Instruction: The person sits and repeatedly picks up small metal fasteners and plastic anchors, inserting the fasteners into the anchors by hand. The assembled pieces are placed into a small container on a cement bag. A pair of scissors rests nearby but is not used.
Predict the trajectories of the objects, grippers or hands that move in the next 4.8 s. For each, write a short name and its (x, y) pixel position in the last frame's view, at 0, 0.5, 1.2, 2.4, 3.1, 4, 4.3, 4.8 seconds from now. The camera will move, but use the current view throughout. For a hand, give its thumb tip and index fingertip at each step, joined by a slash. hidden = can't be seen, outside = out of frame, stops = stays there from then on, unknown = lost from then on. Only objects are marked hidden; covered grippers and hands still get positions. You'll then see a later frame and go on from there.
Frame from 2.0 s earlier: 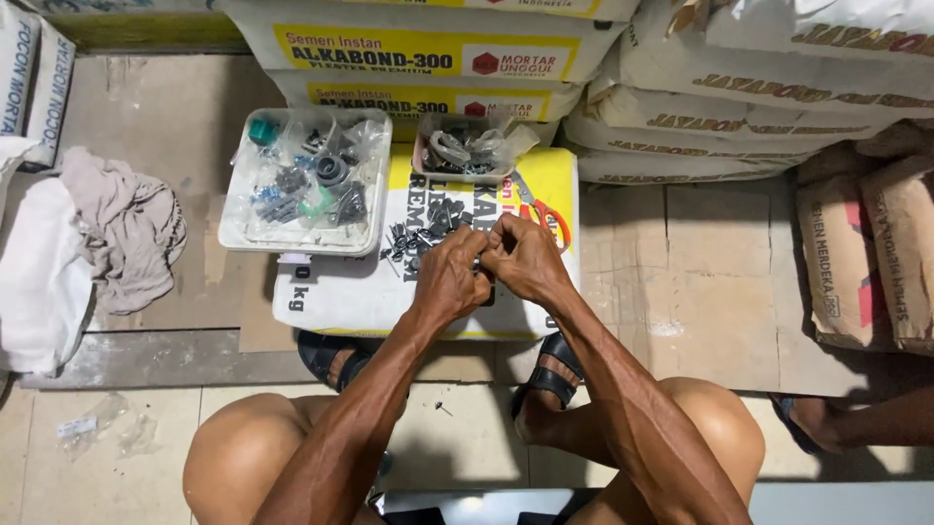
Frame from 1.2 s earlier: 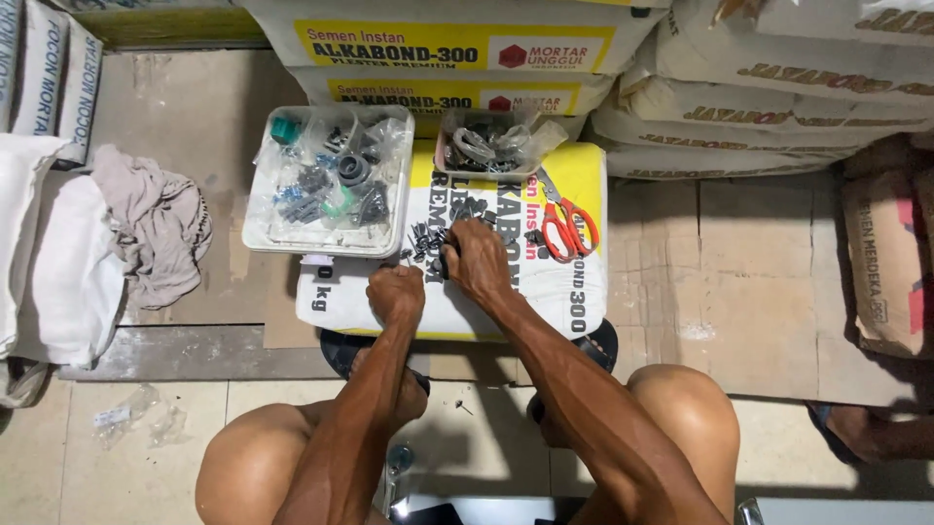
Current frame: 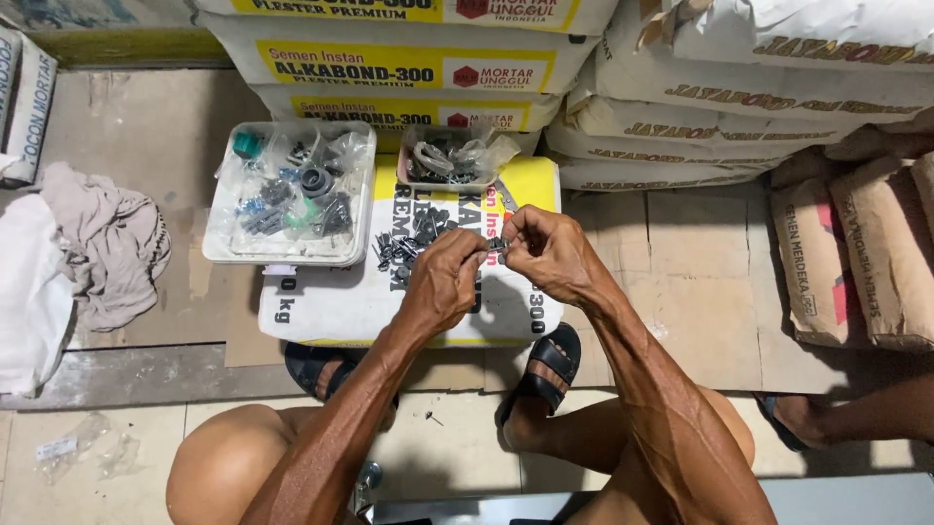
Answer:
small metal nail: (489, 251) (484, 260) (482, 248) (492, 246) (491, 243) (467, 251) stops
left hand: (478, 254)/(485, 258) (469, 267)/(478, 270) (468, 242)/(472, 244) (463, 297)/(467, 285) (465, 241)/(460, 238) (451, 246)/(456, 239) (453, 248)/(459, 243) (455, 237)/(459, 230)
right hand: (506, 254)/(504, 241) (494, 265)/(489, 261) (481, 253)/(484, 244) (495, 254)/(495, 242) (502, 248)/(493, 243) (473, 260)/(469, 250) (469, 256)/(468, 250) (474, 248)/(482, 207)

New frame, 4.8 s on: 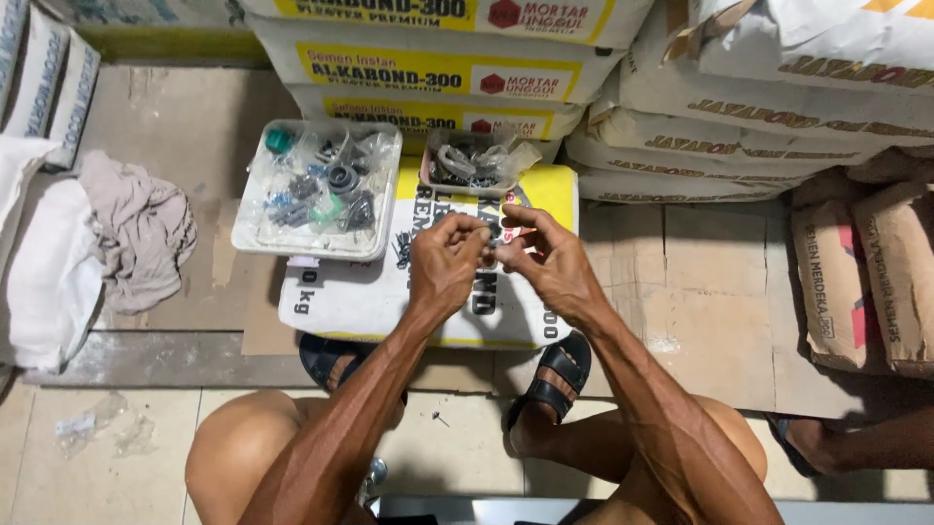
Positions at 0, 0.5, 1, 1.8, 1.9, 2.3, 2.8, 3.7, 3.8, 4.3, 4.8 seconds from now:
small metal nail: (492, 245) (499, 231) (418, 219) hidden hidden hidden hidden hidden hidden hidden hidden
small metal nail: hidden hidden hidden hidden hidden (467, 224) (519, 242) (513, 229) (519, 231) (513, 245) (512, 226)
left hand: (479, 235)/(484, 229) (491, 233)/(500, 231) (440, 213)/(427, 222) (413, 197)/(420, 208) (417, 204)/(425, 211) (435, 235)/(449, 208) (500, 243)/(505, 254) (497, 232)/(505, 241) (500, 234)/(507, 242) (503, 249)/(509, 260) (502, 225)/(506, 223)
right hand: (499, 247)/(507, 208) (503, 232)/(502, 223) (462, 258)/(457, 249) (407, 259)/(414, 262) (406, 250)/(412, 225) (470, 227)/(468, 216) (532, 234)/(534, 222) (538, 228)/(536, 210) (540, 235)/(536, 218) (518, 251)/(518, 238) (511, 239)/(515, 222)

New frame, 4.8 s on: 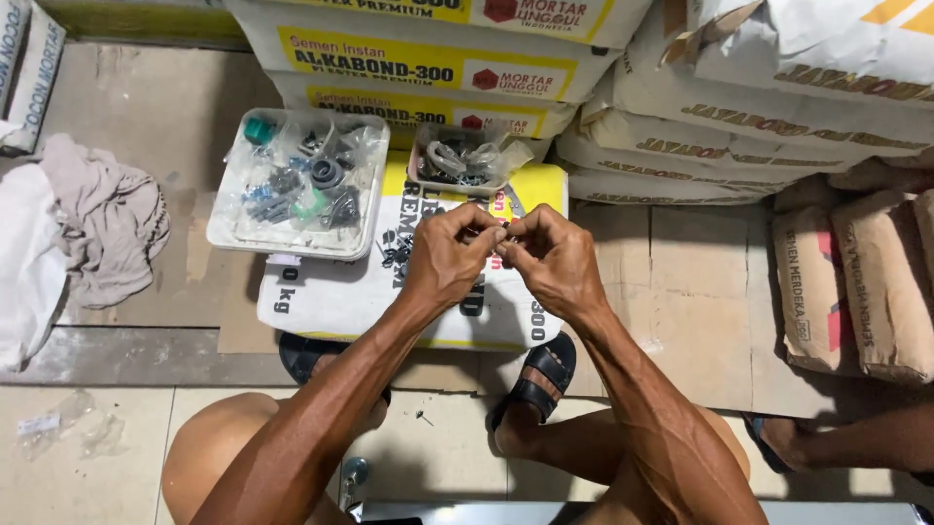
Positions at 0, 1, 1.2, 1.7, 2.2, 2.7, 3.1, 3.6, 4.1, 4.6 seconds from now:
small metal nail: (505, 233) (496, 255) (507, 250) (549, 244) (550, 251) (503, 238) (490, 236) (495, 234) (490, 245) (491, 234)
small black plastic cap: hidden hidden hidden hidden (495, 250) (481, 231) (475, 231) (492, 232) (489, 245) (491, 233)
left hand: (495, 231)/(499, 230) (418, 267)/(422, 271) (415, 265)/(419, 265) (509, 276)/(506, 272) (494, 272)/(489, 270) (476, 238)/(470, 227) (475, 229)/(468, 223) (476, 229)/(488, 223) (478, 248)/(487, 245) (479, 228)/(484, 222)
right hand: (503, 246)/(508, 229) (503, 261)/(500, 254) (518, 255)/(513, 247) (550, 244)/(547, 238) (552, 255)/(553, 250) (523, 249)/(507, 238) (501, 244)/(490, 237) (512, 244)/(501, 237) (500, 247)/(492, 249) (496, 248)/(492, 215)

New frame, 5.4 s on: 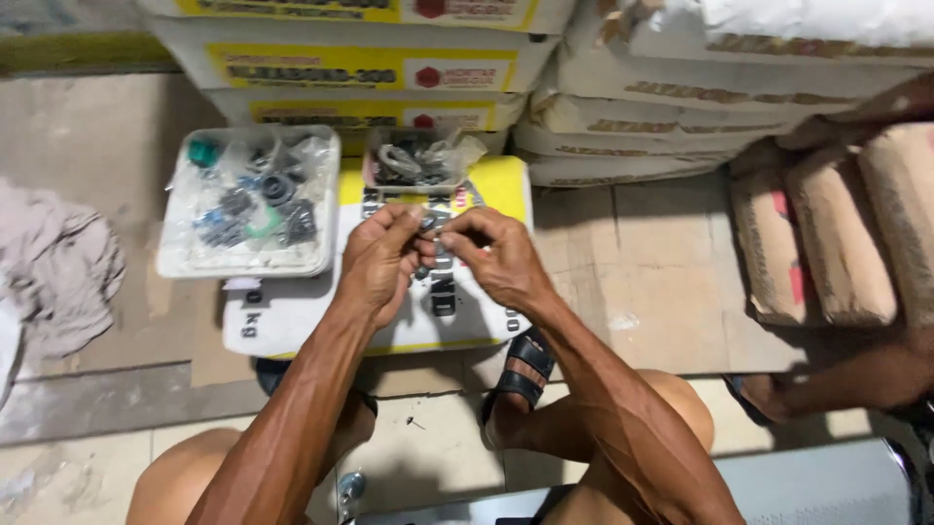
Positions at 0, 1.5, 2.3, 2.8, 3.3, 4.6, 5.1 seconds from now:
small metal nail: hidden hidden hidden (381, 246) (429, 235) (434, 254) (433, 252)
left hand: (418, 211)/(422, 216) (344, 204)/(343, 203) (353, 208)/(350, 208) (365, 232)/(361, 225) (425, 238)/(422, 226) (420, 242)/(428, 242) (410, 246)/(417, 252)
right hand: (442, 236)/(439, 232) (401, 241)/(406, 243) (375, 269)/(381, 265) (396, 245)/(393, 245) (436, 226)/(433, 218) (442, 263)/(439, 258) (482, 267)/(480, 258)

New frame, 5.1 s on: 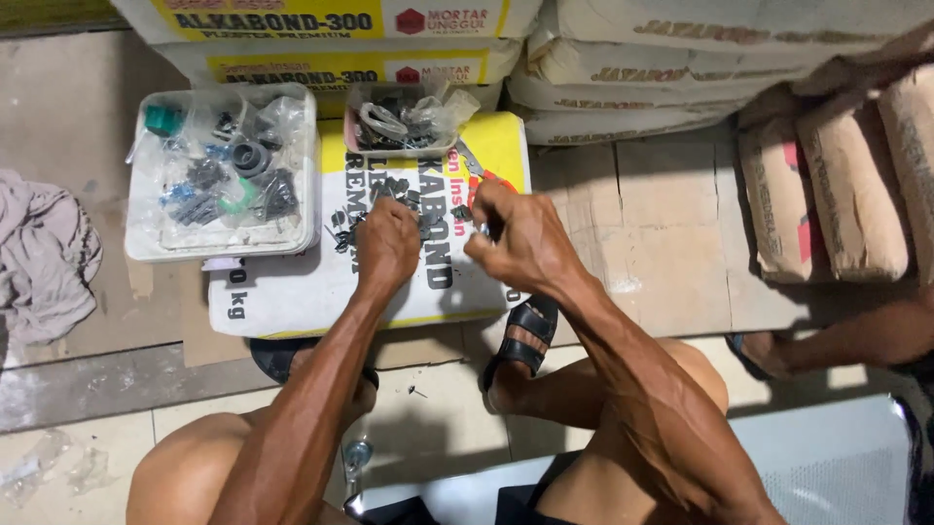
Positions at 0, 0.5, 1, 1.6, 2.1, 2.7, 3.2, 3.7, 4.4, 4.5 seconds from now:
small metal nail: (427, 224) (425, 222) (423, 220) (374, 209) (411, 227) (449, 196) (435, 192) (440, 198) (436, 228) (432, 224)
small black plastic cap: hidden hidden hidden hidden (447, 230) (455, 194) (463, 191) (449, 202) (439, 221) (435, 217)
left hand: (403, 216)/(410, 222) (417, 234)/(416, 233) (419, 208)/(424, 212) (367, 187)/(373, 194) (402, 206)/(402, 213) (444, 190)/(444, 191) (431, 196)/(422, 186) (432, 197)/(425, 183) (422, 219)/(438, 210) (422, 219)/(437, 212)
right hand: (482, 239)/(478, 230) (479, 211)/(469, 202) (431, 223)/(425, 206) (452, 232)/(438, 217) (450, 231)/(444, 227) (450, 212)/(452, 190) (476, 193)/(468, 189) (461, 207)/(453, 207) (449, 216)/(440, 218) (446, 215)/(436, 219)

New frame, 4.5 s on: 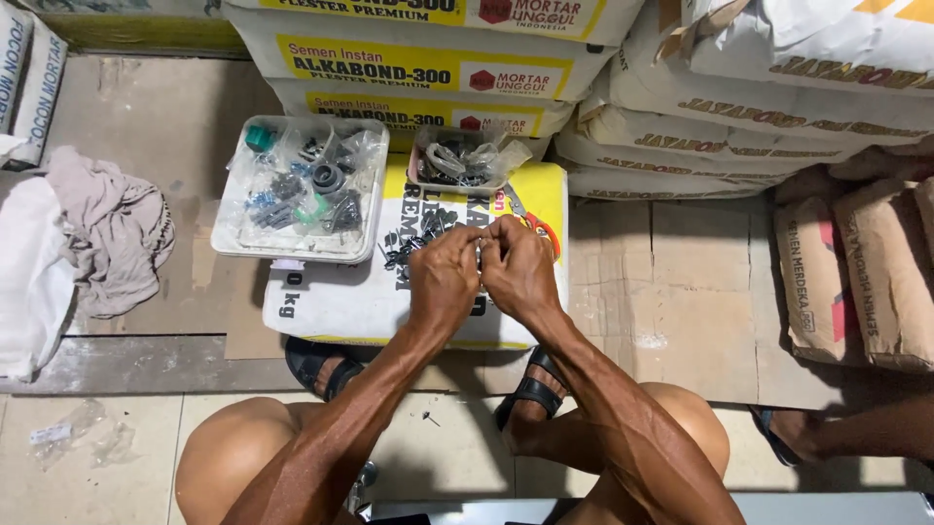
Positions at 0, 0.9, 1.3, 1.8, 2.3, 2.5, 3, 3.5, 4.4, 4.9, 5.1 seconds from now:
small metal nail: (479, 252) (479, 234) (445, 224) hidden hidden hidden hidden hidden hidden hidden hidden
small black plastic cap: (482, 246) (482, 235) (461, 234) hidden hidden hidden hidden hidden hidden hidden hidden
left hand: (470, 246)/(485, 241) (478, 233)/(482, 232) (441, 222)/(436, 209) (373, 194)/(381, 187) (382, 193)/(390, 188) (388, 197)/(396, 191) (469, 250)/(478, 248) (470, 253)/(479, 266) (478, 266)/(483, 275) (479, 274)/(489, 277) (481, 249)/(487, 243)
right hand: (491, 246)/(482, 248) (482, 239)/(481, 225) (462, 236)/(463, 230) (428, 243)/(428, 243) (386, 262)/(391, 263) (391, 276)/(390, 271) (502, 240)/(491, 226) (497, 258)/(497, 242) (506, 268)/(502, 257) (495, 274)/(495, 267) (510, 258)/(503, 243)

